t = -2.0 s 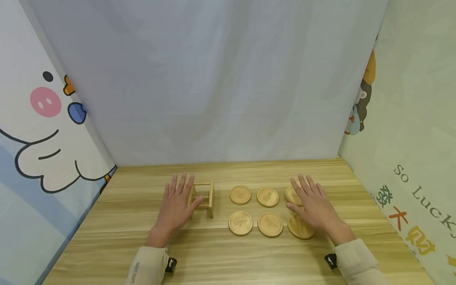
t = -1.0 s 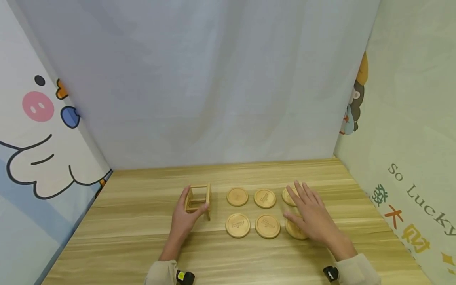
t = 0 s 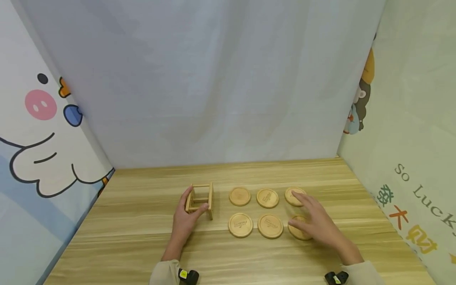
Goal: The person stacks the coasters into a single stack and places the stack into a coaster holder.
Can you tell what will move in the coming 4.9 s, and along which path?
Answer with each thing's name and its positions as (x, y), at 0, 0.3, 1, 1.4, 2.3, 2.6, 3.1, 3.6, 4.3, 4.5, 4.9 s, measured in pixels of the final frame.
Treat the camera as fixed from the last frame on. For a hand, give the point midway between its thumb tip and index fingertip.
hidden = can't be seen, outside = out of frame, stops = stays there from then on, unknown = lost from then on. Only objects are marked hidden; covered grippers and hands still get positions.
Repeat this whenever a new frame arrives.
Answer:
round wooden coaster: (301, 228) (301, 228) (301, 228) (300, 227) (298, 224) (297, 222) (293, 220) (287, 220) (278, 220) (275, 220) (272, 221)
right hand: (284, 202) (284, 208) (286, 217) (286, 221) (284, 220) (284, 217) (280, 215) (275, 214) (266, 214) (264, 215) (261, 215)

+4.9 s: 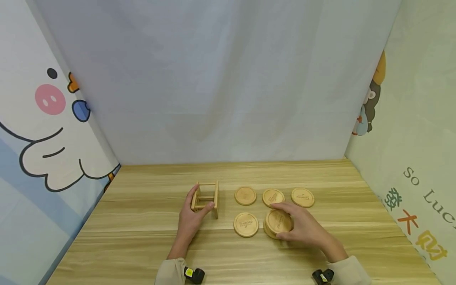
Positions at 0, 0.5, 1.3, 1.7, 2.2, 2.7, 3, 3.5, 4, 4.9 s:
right hand: (267, 216) (266, 216) (265, 218) (266, 219) (265, 219) (264, 216) (261, 214) (257, 213) (253, 213) (247, 215)

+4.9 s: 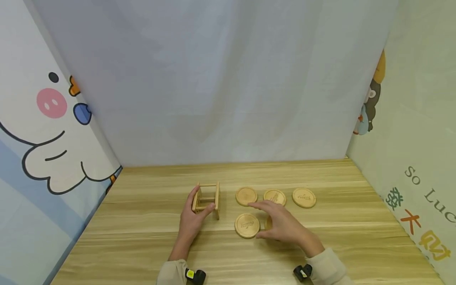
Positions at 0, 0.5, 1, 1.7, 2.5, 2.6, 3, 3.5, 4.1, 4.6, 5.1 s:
right hand: (248, 215) (244, 216) (240, 217) (238, 217) (238, 218) (238, 218) (239, 219) (239, 220) (238, 219) (239, 218) (239, 215)

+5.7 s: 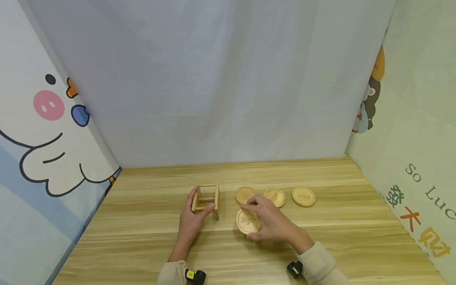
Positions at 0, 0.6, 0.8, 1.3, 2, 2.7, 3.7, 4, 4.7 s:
round wooden coaster: (249, 221) (254, 220) (256, 220) (259, 219) (265, 220) (271, 220) (277, 221) stops
right hand: (240, 215) (245, 215) (248, 215) (250, 214) (256, 215) (262, 215) (267, 215) stops

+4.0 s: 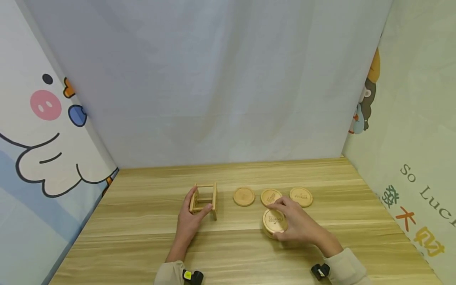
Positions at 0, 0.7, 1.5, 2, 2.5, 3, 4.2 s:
right hand: (264, 216) (266, 217) (265, 217) (266, 216) (265, 214) (267, 205) (284, 183)

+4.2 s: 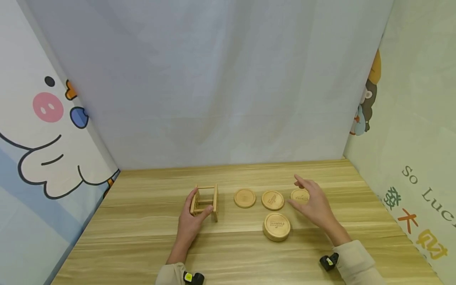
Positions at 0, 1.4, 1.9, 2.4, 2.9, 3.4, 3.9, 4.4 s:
right hand: (285, 185) (292, 183) (292, 184) (290, 186) (290, 188) (291, 190) stops

